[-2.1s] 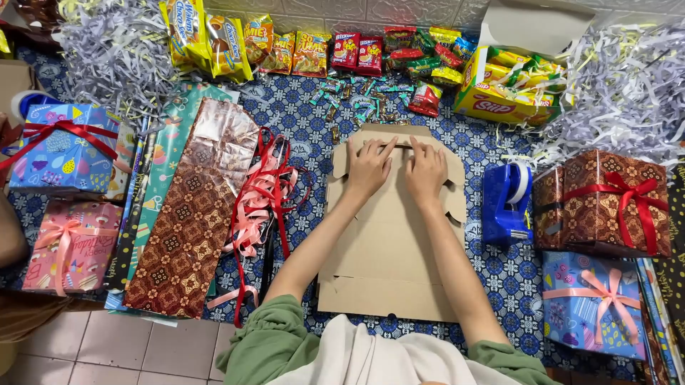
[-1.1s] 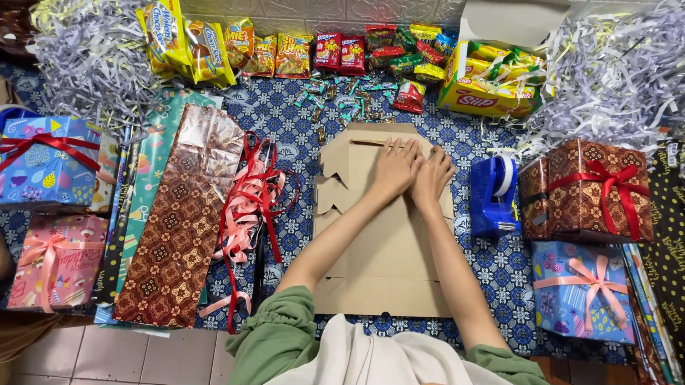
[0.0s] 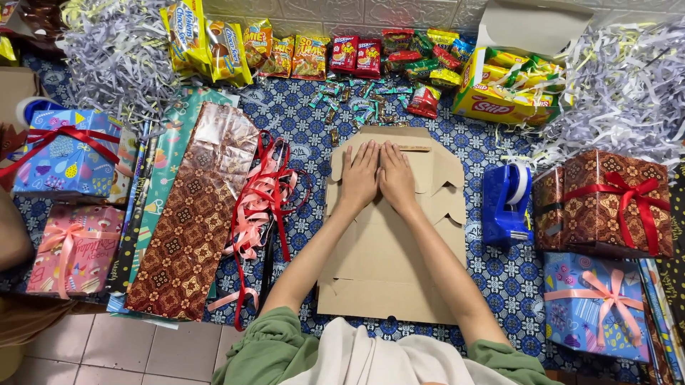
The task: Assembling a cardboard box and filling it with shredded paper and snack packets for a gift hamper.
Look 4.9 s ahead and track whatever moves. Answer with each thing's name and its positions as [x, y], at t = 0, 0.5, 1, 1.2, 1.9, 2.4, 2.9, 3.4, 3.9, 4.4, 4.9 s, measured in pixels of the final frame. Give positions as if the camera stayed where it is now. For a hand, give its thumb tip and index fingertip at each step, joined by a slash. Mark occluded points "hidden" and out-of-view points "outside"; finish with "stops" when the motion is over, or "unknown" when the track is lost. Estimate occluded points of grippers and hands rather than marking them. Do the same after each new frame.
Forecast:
die-cut cardboard box with red printed side: [393, 221] [393, 223] [389, 214] [395, 203] [395, 224] [395, 223] [394, 228] stops
left hand: [382, 168]/[377, 145] [370, 165]/[363, 145] [382, 217]/[395, 205] [387, 219]/[396, 195] [378, 218]/[375, 213] [326, 244]/[346, 253] [388, 217]/[386, 190] [381, 223]/[384, 200] [381, 221]/[383, 195] [401, 222]/[405, 196] [403, 215]/[404, 188]
right hand: [384, 171]/[382, 147] [424, 162]/[415, 146] [423, 125]/[420, 123] [445, 86]/[442, 84] [408, 263]/[408, 253] [408, 261]/[400, 253] [403, 274]/[397, 265] [366, 215]/[366, 187] [379, 212]/[381, 186] [413, 206]/[420, 182] [411, 205]/[419, 181]

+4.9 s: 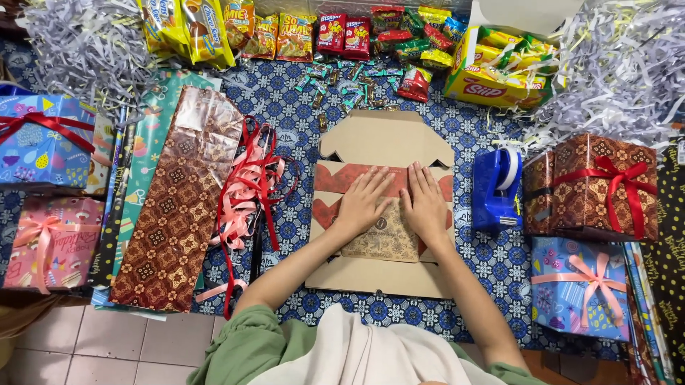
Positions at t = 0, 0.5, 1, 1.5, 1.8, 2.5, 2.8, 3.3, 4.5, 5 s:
left hand: [393, 201]/[394, 173] [366, 192]/[365, 165] [364, 186]/[361, 161] [329, 214]/[324, 193] [337, 216]/[342, 204] [332, 206]/[336, 179] [321, 183]/[303, 160] [353, 227]/[363, 204] [376, 172]/[376, 149] [374, 174]/[372, 149]
right hand: [402, 191]/[410, 166] [388, 185]/[396, 158] [415, 190]/[418, 167] [395, 279]/[404, 237] [393, 283]/[403, 238] [421, 244]/[403, 225] [432, 156]/[424, 153] [423, 145]/[415, 150] [390, 179]/[389, 172] [376, 167]/[374, 149]

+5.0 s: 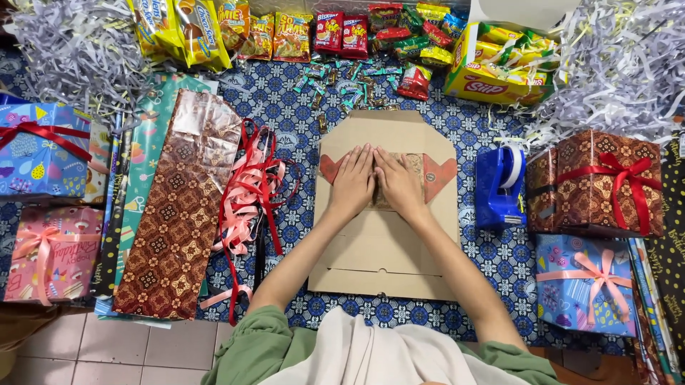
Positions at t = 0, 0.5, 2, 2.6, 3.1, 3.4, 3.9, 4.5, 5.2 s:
die-cut cardboard box with red printed side: [386, 212] [387, 212] [387, 216] [394, 218] [391, 201] [389, 195] [391, 193] [392, 193] [386, 194]
left hand: [374, 176]/[372, 151] [375, 175]/[373, 150] [372, 182]/[365, 155] [354, 219]/[382, 171] [362, 126]/[345, 88] [400, 163]/[398, 137] [401, 157]/[407, 136] [418, 166]/[417, 135] [418, 157]/[415, 135]
right hand: [376, 169]/[373, 151] [407, 162]/[406, 155] [402, 181]/[414, 157] [427, 191]/[424, 167] [443, 160]/[460, 131] [436, 152]/[446, 128] [435, 139]/[441, 146] [437, 166]/[442, 173] [431, 195]/[428, 200]

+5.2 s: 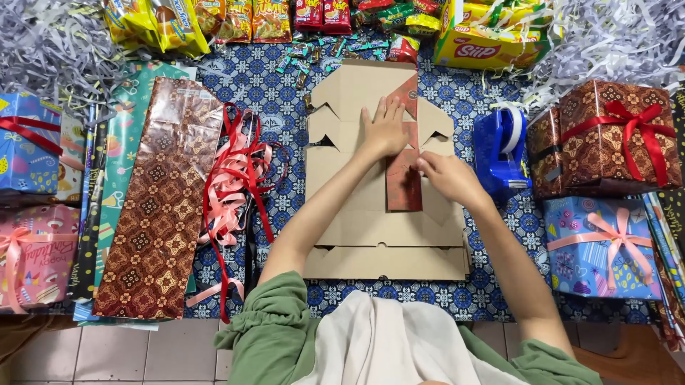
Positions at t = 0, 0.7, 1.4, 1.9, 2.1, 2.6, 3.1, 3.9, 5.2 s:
left hand: [406, 129]/[401, 107] [403, 122]/[404, 107] [418, 132]/[404, 105] [416, 133]/[404, 106] [416, 133]/[404, 105] [413, 134]/[409, 108] [418, 103]/[417, 94] [418, 103]/[417, 84] [344, 74]/[361, 58]
right hand: [420, 162]/[418, 169] [418, 192]/[429, 176] [427, 177]/[466, 150] [434, 205]/[426, 180] [429, 223]/[442, 216] [397, 208]/[395, 203] [384, 203]/[398, 170] [374, 194]/[396, 160] [352, 191]/[366, 156]

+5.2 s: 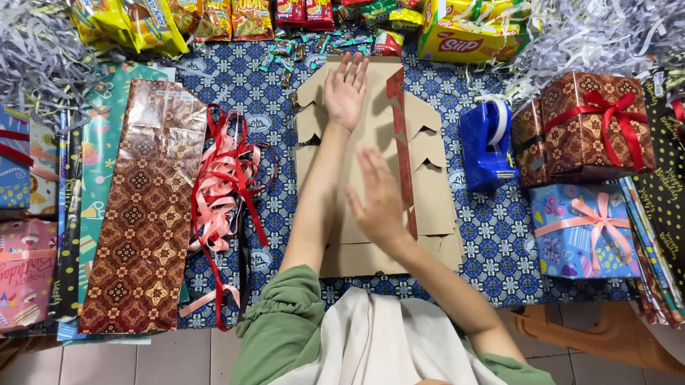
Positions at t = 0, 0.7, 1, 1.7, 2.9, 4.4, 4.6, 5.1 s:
left hand: [333, 70]/[349, 53] [336, 72]/[349, 58] [356, 76]/[365, 71] [332, 81]/[324, 88] [302, 158]/[295, 153] [314, 211]/[308, 215] [309, 207]/[307, 208] [332, 222]/[356, 209]
right hand: [347, 187]/[360, 151] [376, 106]/[383, 86] [373, 100]/[386, 80] [335, 116]/[339, 101] [329, 131]/[332, 98] [309, 132]/[324, 105] stops

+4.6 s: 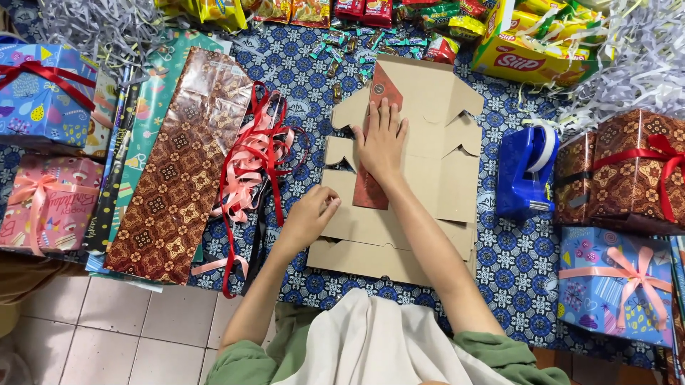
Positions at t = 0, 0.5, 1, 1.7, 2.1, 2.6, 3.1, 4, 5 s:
die-cut cardboard box with red printed side: [409, 169] [411, 168] [411, 170] [412, 167] [411, 167] [413, 169] [419, 170] [416, 171] [387, 152]
left hand: [339, 203]/[336, 203] [359, 222]/[386, 214] [384, 234]/[404, 233] [384, 221]/[372, 185] [384, 219]/[374, 184] [383, 221]/[375, 184] [361, 196]/[367, 175] [367, 201]/[370, 177] [360, 206]/[376, 198]
right hand: [353, 128]/[373, 104] [353, 128]/[373, 103] [354, 130]/[374, 104] [354, 127]/[374, 100] [351, 114]/[369, 87] [351, 112]/[368, 86] [430, 107]/[435, 87] [462, 201]/[499, 174] [456, 116]/[450, 103]

